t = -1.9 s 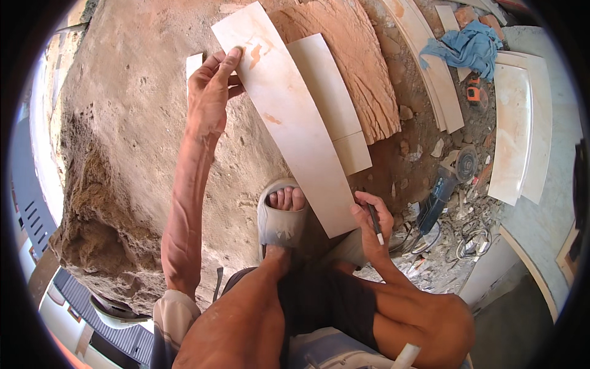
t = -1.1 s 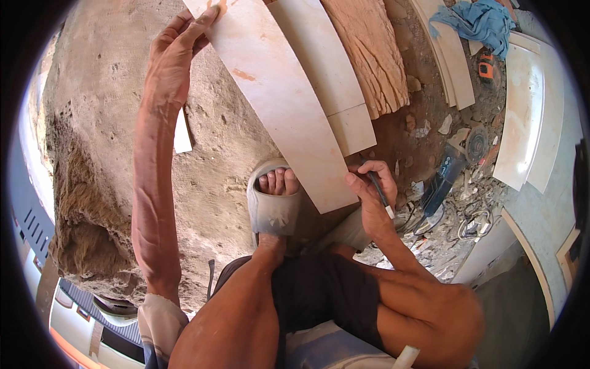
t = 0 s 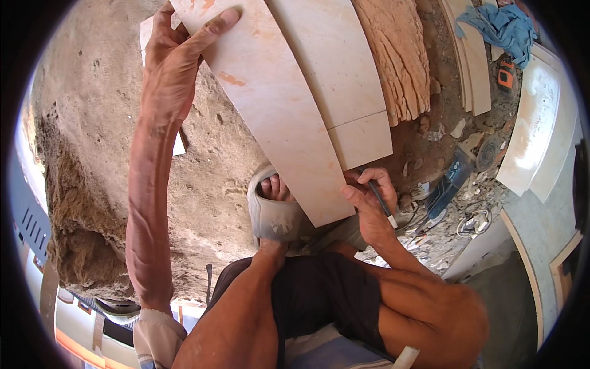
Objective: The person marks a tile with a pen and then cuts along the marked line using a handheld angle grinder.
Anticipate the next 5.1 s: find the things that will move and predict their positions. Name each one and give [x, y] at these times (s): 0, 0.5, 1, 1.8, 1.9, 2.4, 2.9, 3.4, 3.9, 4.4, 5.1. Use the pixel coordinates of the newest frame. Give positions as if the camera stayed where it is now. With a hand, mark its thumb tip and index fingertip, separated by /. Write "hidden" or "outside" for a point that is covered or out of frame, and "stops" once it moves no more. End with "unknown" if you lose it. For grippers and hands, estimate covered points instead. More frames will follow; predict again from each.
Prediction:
black marker pen with white end: [382, 203] [376, 201] [374, 201] [374, 202] [374, 202] [374, 201] [375, 202] [398, 122] [329, 9] [332, 30] [362, 125]
left hand: [244, 8]/outside [227, 25]/[194, 1] [231, 22]/[195, 1] [232, 26]/[196, 4] [232, 25]/[196, 3] [234, 5]/outside [247, 1]/outside [229, 22]/[195, 2] [235, 7]/outside stops
right hand: [343, 192]/[362, 179] [344, 192]/[356, 189] [346, 192]/[356, 189] [345, 193]/[355, 189] [345, 193]/[355, 189] [345, 193]/[355, 189] [344, 194]/[353, 185] [374, 99]/[373, 87] [286, 4]/outside [293, 25]/[289, 13] [339, 114]/[336, 100]

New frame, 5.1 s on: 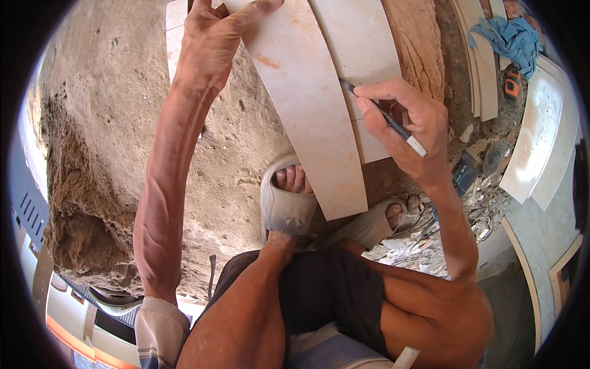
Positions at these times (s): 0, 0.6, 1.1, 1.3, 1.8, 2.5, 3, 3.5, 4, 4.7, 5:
long cream tile strip with orange stains: [301, 81] [301, 82] [273, 79] [177, 103] [148, 154] [147, 167] stops
black marker pen with white end: [386, 118] [394, 159] [446, 177] [460, 184] [444, 211] [509, 256] [479, 256] [462, 236] [438, 187] [541, 163] [522, 143]
white pen cap: [406, 358] [406, 358] [406, 358] [406, 358] [406, 358] [385, 348] [375, 132] [368, 132] [357, 129] [529, 116] [517, 111]
left hand: outside outside outside [87, 22]/[90, 20] [109, 102]/[105, 100] outside [418, 157]/[417, 141] [415, 153]/[402, 134] [416, 169]/[405, 142] [395, 85]/[357, 28] [261, 36]/[240, 23]
right hand: [365, 106]/[364, 93] [375, 147]/[375, 134] [424, 159]/[428, 146] [432, 158]/[439, 145] [413, 198]/[400, 200] [494, 222]/[482, 193] [454, 238]/[455, 220] [431, 213]/[448, 206] [415, 189]/[422, 177] [524, 157]/[523, 146] [516, 144]/[518, 142]

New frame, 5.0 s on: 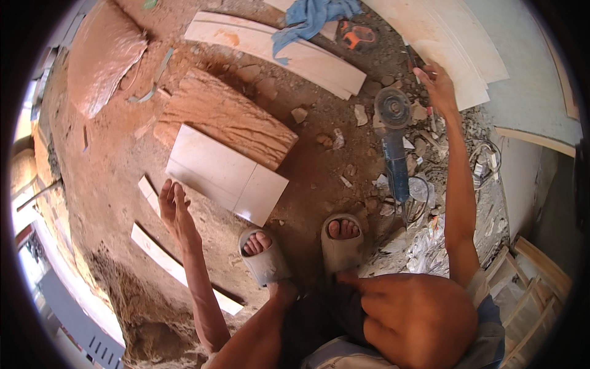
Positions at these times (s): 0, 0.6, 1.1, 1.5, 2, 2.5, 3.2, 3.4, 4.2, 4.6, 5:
wide rectangular cream tile: [226, 173] [226, 169] [223, 132] [216, 140] [215, 150] [215, 150] [215, 150] [206, 146] [199, 146] [192, 149] [186, 149]
black marker pen with white end: [412, 63] [398, 58] stops
blue angle grinder: [395, 143] [390, 136] [403, 137] [359, 152] [158, 321] [147, 286] [152, 235] [150, 216] [156, 189] [156, 187] [160, 184]
left hand: [177, 186]/[170, 181] [166, 170]/[176, 165] [157, 135]/[167, 130] [151, 151]/[158, 146] [127, 332]/[159, 252] [110, 299]/[143, 239] [189, 222]/[196, 210] [208, 196]/[211, 189] [200, 189]/[201, 184] [200, 190]/[200, 182] [266, 208]/[240, 188]
right hand: [419, 68]/[424, 63] [380, 161]/[406, 145] [394, 158]/[406, 139] [380, 178]/[366, 148] [222, 335]/[174, 341] [192, 311]/[162, 330] [197, 274]/[181, 234] [191, 241]/[188, 205] [188, 208]/[189, 177] stops

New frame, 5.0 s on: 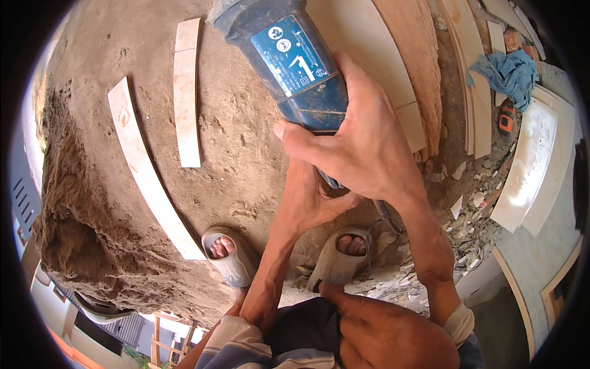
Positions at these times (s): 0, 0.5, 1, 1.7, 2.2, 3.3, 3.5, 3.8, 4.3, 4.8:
left hand: [352, 191]/[335, 142] [349, 186]/[333, 133] [297, 83]/[300, 76] [297, 83]/[301, 75] [229, 48]/[271, 48] [261, 32]/[283, 52] [262, 32]/[285, 51] [217, 46]/[270, 44] [295, 65]/[293, 56] [291, 65]/[290, 56]

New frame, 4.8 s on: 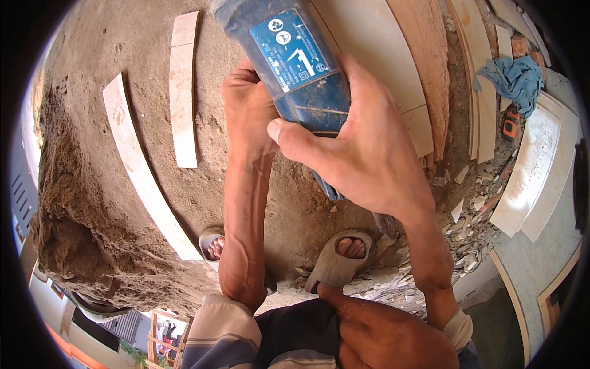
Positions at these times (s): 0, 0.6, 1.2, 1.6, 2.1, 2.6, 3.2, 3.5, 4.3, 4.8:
wide rectangular cream tile: [372, 46] [374, 48] [374, 53] [375, 55] [377, 60] [377, 65] [380, 72] [380, 75] [383, 81] [386, 86]
blue angle grinder: [287, 48] [285, 45] [293, 56] [296, 62] [300, 70] [304, 79] [310, 90] [315, 95] [324, 110] [329, 121]
left hand: [295, 64]/[294, 53] [295, 63]/[294, 54] [293, 62]/[294, 53] [292, 61]/[293, 54] [286, 63]/[289, 57] [289, 63]/[290, 58] [289, 67]/[292, 57] [289, 62]/[289, 56] [282, 60]/[286, 50] [283, 61]/[286, 45]
right hand: [286, 130]/[312, 87] [288, 126]/[313, 84] [291, 137]/[319, 94] [295, 144]/[321, 99] [299, 152]/[324, 110] [303, 160]/[328, 114] [307, 172]/[333, 125] [309, 177]/[334, 129] [316, 190]/[339, 139] [321, 198]/[344, 146]

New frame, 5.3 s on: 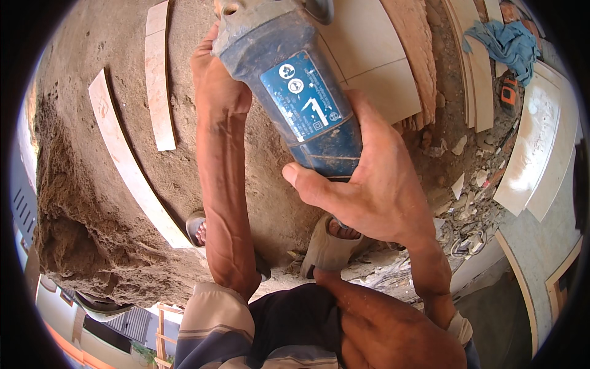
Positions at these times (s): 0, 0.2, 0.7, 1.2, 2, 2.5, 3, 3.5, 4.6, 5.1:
wide rectangular cream tile: [356, 41] [357, 42] [358, 44] [362, 49] [366, 54] [369, 57] [372, 58] [376, 60] [382, 61] [383, 58]
blue angle grinder: [297, 86] [300, 89] [305, 96] [310, 106] [319, 120] [323, 127] [326, 132] [329, 138] [336, 149] [338, 154]
left hand: [251, 29]/[250, 14] [250, 27]/[249, 14] [247, 25]/[256, 14] [247, 17]/[256, 10] [251, 10]/[261, 6] [249, 7]/[260, 5] [252, 3]/[262, 4] stops
right hand: [290, 170]/[319, 113] [294, 171]/[323, 116] [300, 179]/[327, 128] [305, 191]/[332, 142] [313, 200]/[336, 142] [316, 205]/[339, 144] [320, 207]/[342, 151] [324, 211]/[346, 153] [331, 222]/[351, 161] [332, 225]/[354, 170]

